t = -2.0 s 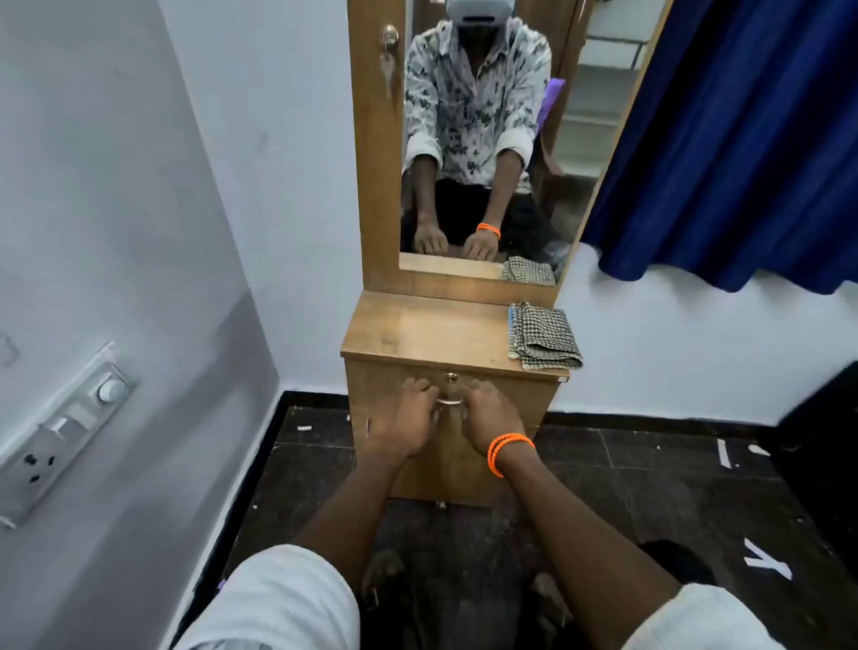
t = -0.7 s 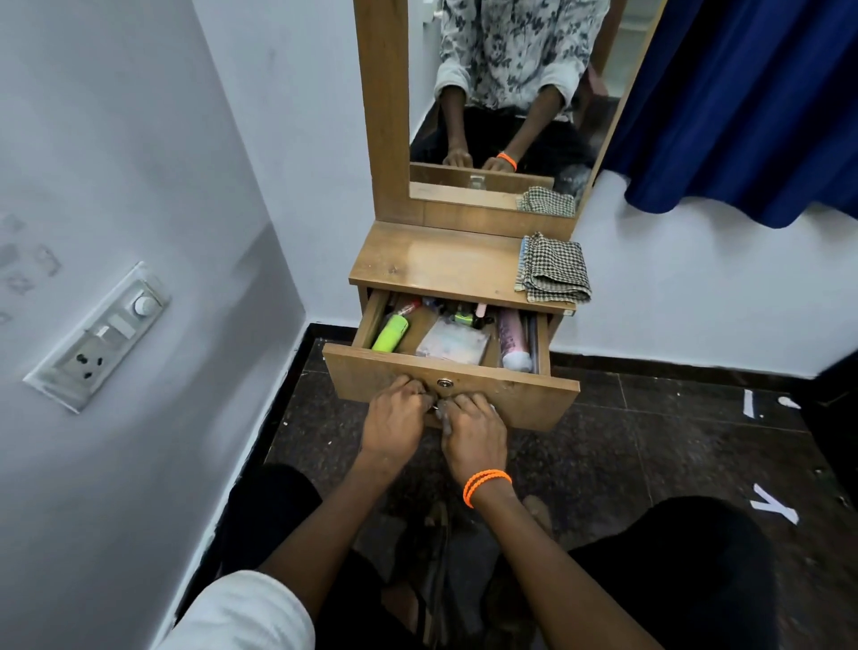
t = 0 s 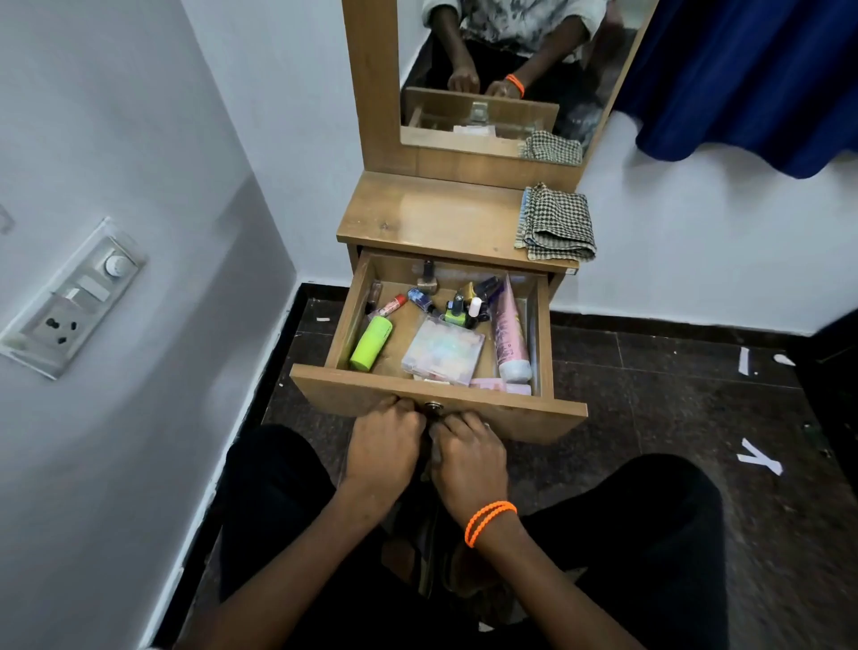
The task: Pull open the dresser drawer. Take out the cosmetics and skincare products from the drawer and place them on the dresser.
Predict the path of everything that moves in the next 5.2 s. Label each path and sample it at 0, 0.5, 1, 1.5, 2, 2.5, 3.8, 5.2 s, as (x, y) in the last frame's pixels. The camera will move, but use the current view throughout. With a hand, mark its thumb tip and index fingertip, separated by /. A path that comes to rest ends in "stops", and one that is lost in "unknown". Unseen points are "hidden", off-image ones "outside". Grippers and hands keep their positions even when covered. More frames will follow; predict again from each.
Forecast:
pink lotion tube: (511, 331) (511, 331) (511, 331) (500, 287) (490, 290) (503, 265) (505, 212) (505, 214)
clear square plastic box: (442, 351) (442, 351) (442, 351) (442, 351) (442, 351) (442, 351) (442, 351) (454, 310)
left hand: (406, 456)/(409, 453) (406, 466)/(409, 458) (474, 349)/(480, 348) (477, 356)/(482, 343) (514, 350)/(490, 312) (498, 301)/(502, 280) (496, 255)/(491, 224) (461, 342)/(448, 325)
right hand: (442, 451)/(437, 451) (436, 462)/(434, 458) (496, 337)/(502, 330) (498, 331)/(507, 294) (481, 301)/(498, 287) (507, 303)/(511, 262) (505, 258)/(508, 225) (447, 313)/(454, 323)

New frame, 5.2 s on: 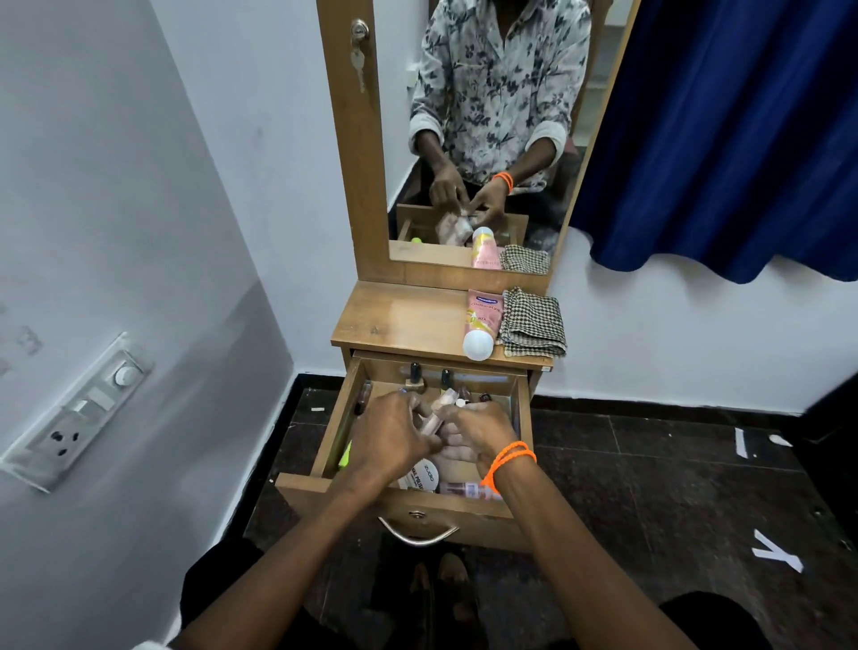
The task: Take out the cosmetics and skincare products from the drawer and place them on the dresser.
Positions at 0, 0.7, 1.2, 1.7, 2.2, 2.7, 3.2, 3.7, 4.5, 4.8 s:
clear square plastic box: (434, 418) (406, 436) (404, 426) (408, 347) (417, 330) (428, 307) (431, 298) (430, 298) (427, 305) (427, 305)
left hand: (444, 444)/(431, 428) (392, 450)/(381, 427) (390, 442)/(389, 440) (391, 364)/(391, 377) (402, 353)/(393, 347) (410, 327)/(393, 341) (404, 315)/(400, 323) (412, 315)/(401, 308) (411, 480)/(406, 453) (418, 482)/(407, 461)
right hand: (430, 416)/(438, 424) (416, 444)/(433, 452) (407, 440)/(418, 437) (430, 350)/(442, 350) (439, 355)/(429, 351) (430, 323)/(428, 327) (433, 309)/(431, 312) (445, 321)/(437, 320) (436, 484)/(440, 462) (429, 471)/(438, 452)

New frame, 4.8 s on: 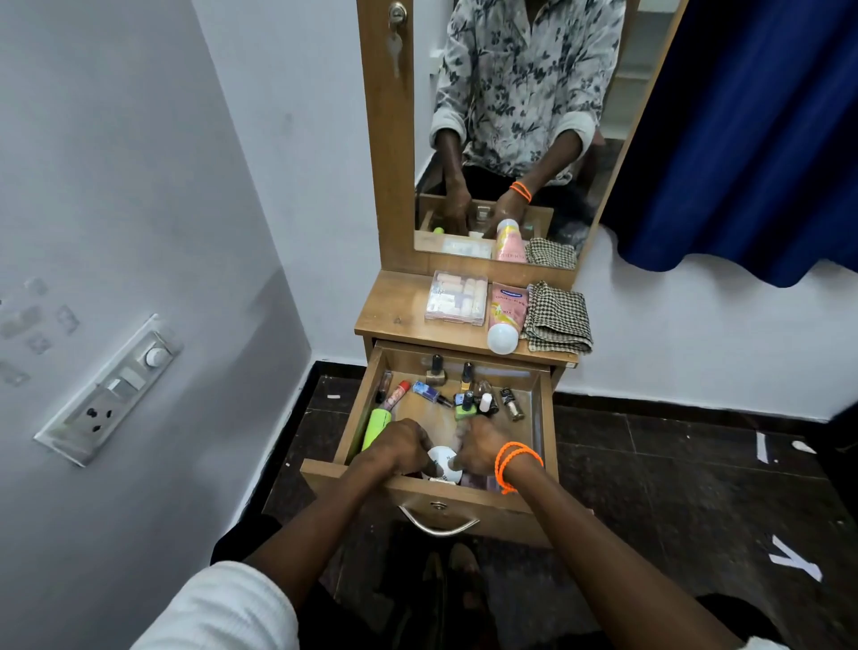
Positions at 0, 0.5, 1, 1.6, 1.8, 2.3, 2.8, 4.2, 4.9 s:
round white jar: (444, 464) (438, 390) (447, 289) (449, 275) stops
small pink bottle with lilac cap: (488, 482) (488, 482) (488, 482) (488, 482) (488, 482) (488, 482) (488, 482) (480, 433) (476, 431)
lime green bottle: (375, 429) (375, 429) (375, 429) (375, 429) (375, 429) (375, 429) (375, 429) hidden (433, 444)
left hand: (439, 473)/(428, 452) (432, 392)/(423, 397) (439, 292)/(430, 297) (444, 272)/(435, 282) (445, 270)/(434, 274) (445, 311)/(442, 304) (478, 480)/(473, 469) (390, 427)/(396, 389) (438, 454)/(407, 412)
right hand: (451, 462)/(460, 444) (439, 412)/(442, 382) (453, 311)/(452, 292) (470, 278)/(460, 273) (470, 280)/(457, 273) (459, 283)/(452, 272) (522, 472)/(503, 448) (480, 431)/(480, 412) (474, 429)/(473, 405)

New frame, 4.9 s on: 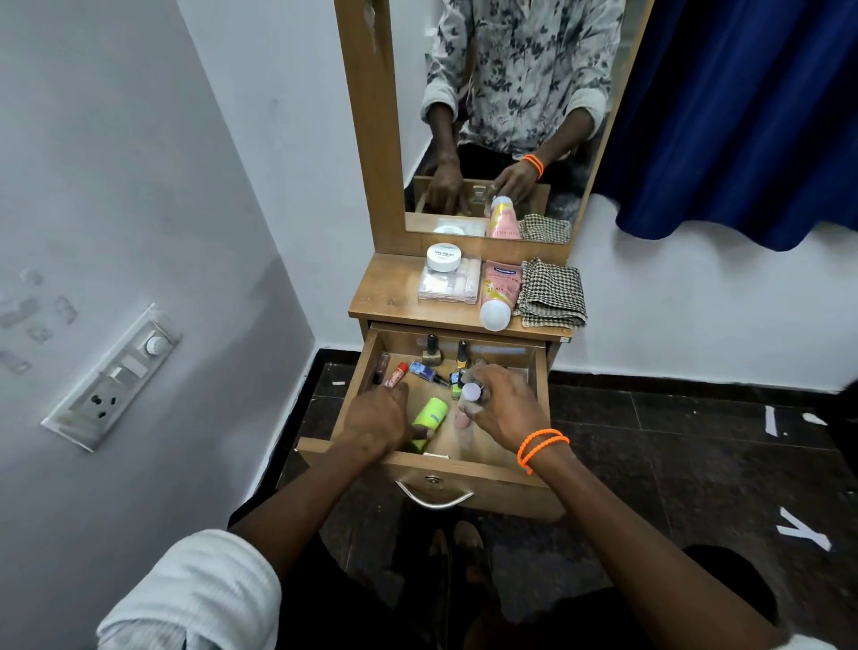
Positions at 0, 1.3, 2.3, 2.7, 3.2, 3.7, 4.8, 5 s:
small pink bottle with lilac cap: (466, 406) (461, 399) (460, 286) (463, 288) (467, 287) (468, 289) (460, 294) (460, 294)
lime green bottle: (428, 421) (424, 399) (434, 289) stops
left hand: (433, 431)/(403, 391) (440, 388)/(413, 383) (455, 270)/(417, 270) (455, 270)/(420, 268) (438, 264)/(414, 281) (424, 251)/(410, 292) (463, 380)/(457, 374) (455, 379)/(454, 368)
right hand: (467, 404)/(466, 381) (457, 388)/(471, 380) (447, 265)/(477, 262) (447, 269)/(477, 264) (450, 270)/(479, 265) (447, 269)/(483, 260) (480, 387)/(480, 374) (484, 382)/(479, 373)

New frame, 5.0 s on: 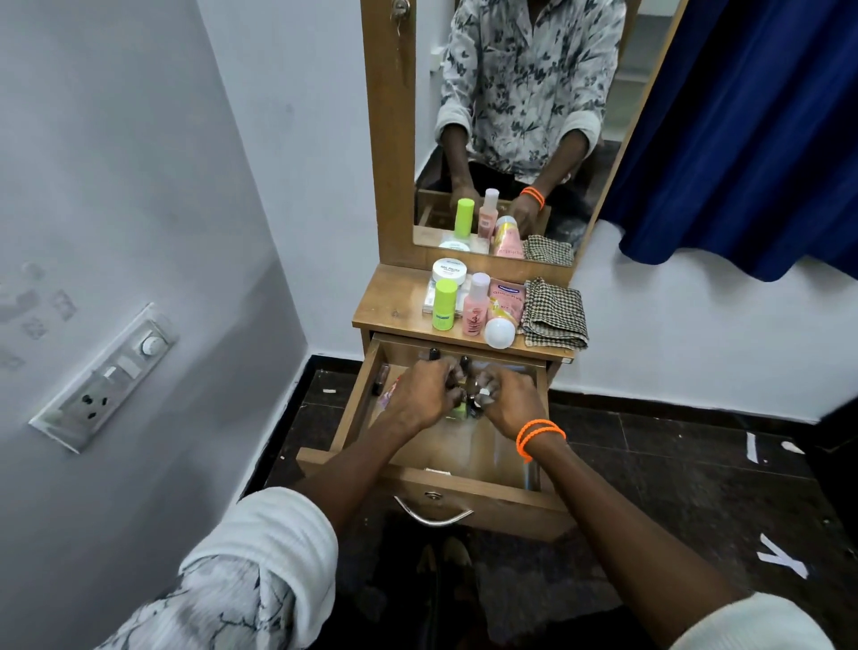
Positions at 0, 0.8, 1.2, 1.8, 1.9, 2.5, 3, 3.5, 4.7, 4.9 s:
green nail polish: (459, 405) (375, 281) (380, 261) (388, 258) stops
black nail polish with white cap: (480, 398) (399, 274) (402, 259) stops
bright blue nail polish: (427, 388) (427, 388) (427, 388) (427, 388) (427, 388) (427, 388) (427, 388) (437, 397) (428, 390) (405, 378)
pale blue nail polish: (459, 386) (459, 386) (459, 386) (459, 386) (459, 386) (459, 386) (459, 386) (485, 457) (454, 405) (425, 383)
left hand: (458, 395)/(457, 384) (375, 257)/(373, 251) (378, 244)/(379, 243) (392, 246)/(393, 243) (389, 244)/(388, 238) (408, 294)/(410, 299) (435, 406)/(438, 409) (436, 404)/(445, 405) (421, 376)/(422, 365) (404, 364)/(401, 356)
right hand: (487, 399)/(482, 390) (406, 262)/(398, 256) (404, 238)/(406, 236) (407, 241)/(408, 238) (407, 242)/(411, 238) (412, 263)/(409, 263) (502, 441)/(489, 417) (510, 440)/(495, 428) (460, 407)/(456, 392) (434, 380)/(428, 371)

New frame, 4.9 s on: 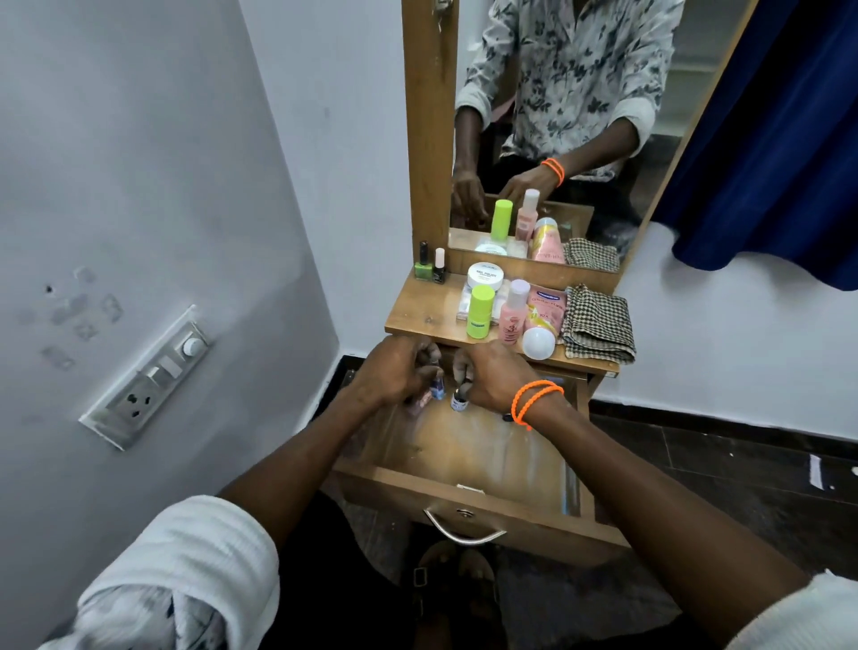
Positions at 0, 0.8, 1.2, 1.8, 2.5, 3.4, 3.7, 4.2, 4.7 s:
bright blue nail polish: (437, 387) (410, 288) (421, 277) stops
pale blue nail polish: (460, 398) (429, 280) (439, 278) (439, 278) (439, 278) (439, 278) (439, 278) (439, 278) hidden
taupe nail polish: (465, 372) (465, 372) (465, 372) (465, 372) (465, 372) (460, 379) (443, 374) (408, 323) (414, 289)
yellow nail polish: (497, 383) (497, 383) (497, 383) (497, 383) (497, 383) (483, 392) (464, 384) (433, 335) (440, 289)
left hand: (437, 373)/(434, 365) (409, 267)/(407, 265) (421, 255)/(420, 253) (425, 240)/(417, 243) (457, 374)/(458, 370) (465, 376)/(463, 373) (442, 363)/(445, 355) (405, 308)/(406, 296) (411, 273)/(412, 264)
right hand: (468, 392)/(462, 382) (436, 261)/(434, 253) (441, 253)/(444, 244) (430, 241)/(438, 236) (500, 395)/(506, 385) (491, 394)/(489, 383) (479, 384)/(467, 374) (449, 322)/(435, 317) (443, 270)/(439, 259)

